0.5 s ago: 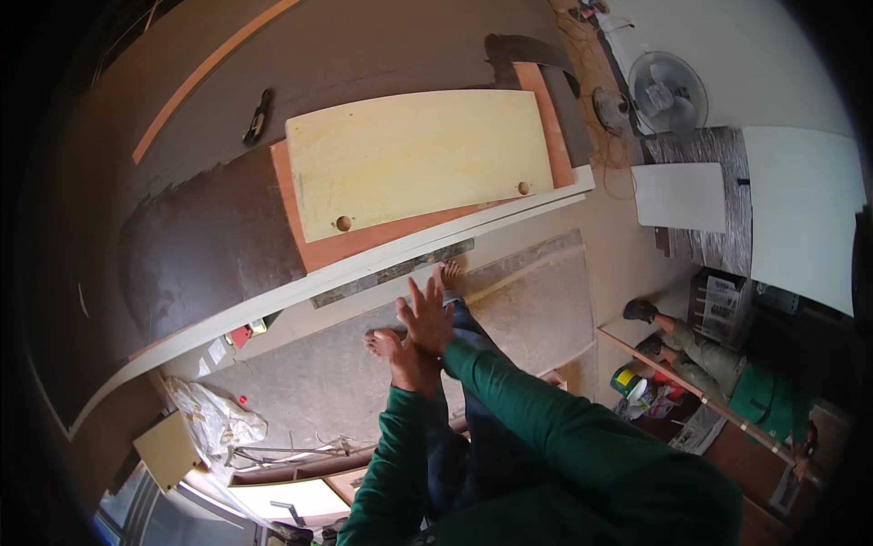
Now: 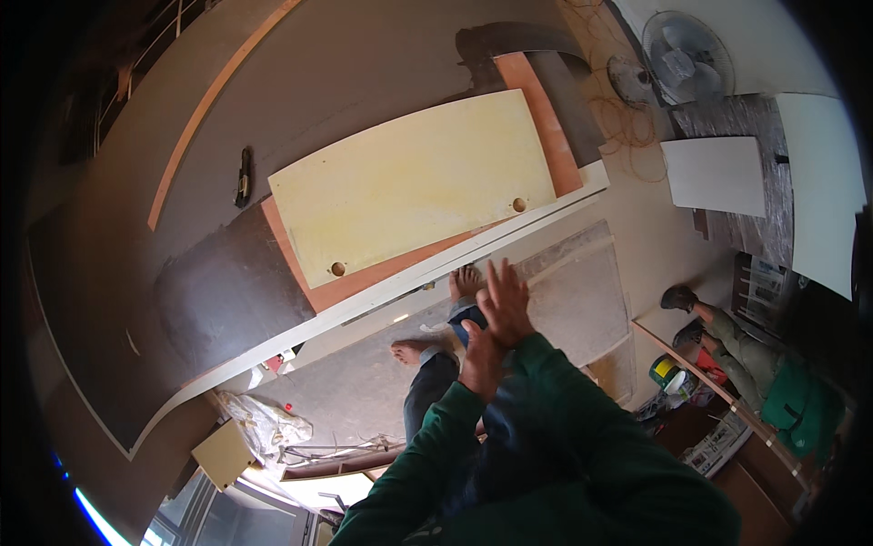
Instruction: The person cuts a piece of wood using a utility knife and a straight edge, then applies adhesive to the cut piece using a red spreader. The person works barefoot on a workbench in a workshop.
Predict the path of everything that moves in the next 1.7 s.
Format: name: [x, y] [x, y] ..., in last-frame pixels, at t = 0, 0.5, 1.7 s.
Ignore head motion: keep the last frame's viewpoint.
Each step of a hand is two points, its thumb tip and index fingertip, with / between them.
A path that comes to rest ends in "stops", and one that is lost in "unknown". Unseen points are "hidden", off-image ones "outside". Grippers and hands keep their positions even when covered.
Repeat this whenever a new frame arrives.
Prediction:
pale yellow door panel with two hinge holes: [416, 182] [416, 182] [445, 187]
left hand: [464, 325]/[511, 319] [287, 255]/[288, 256] [267, 276]/[294, 273]
right hand: [485, 296]/[500, 264] [595, 170]/[588, 180] [597, 160]/[570, 163]

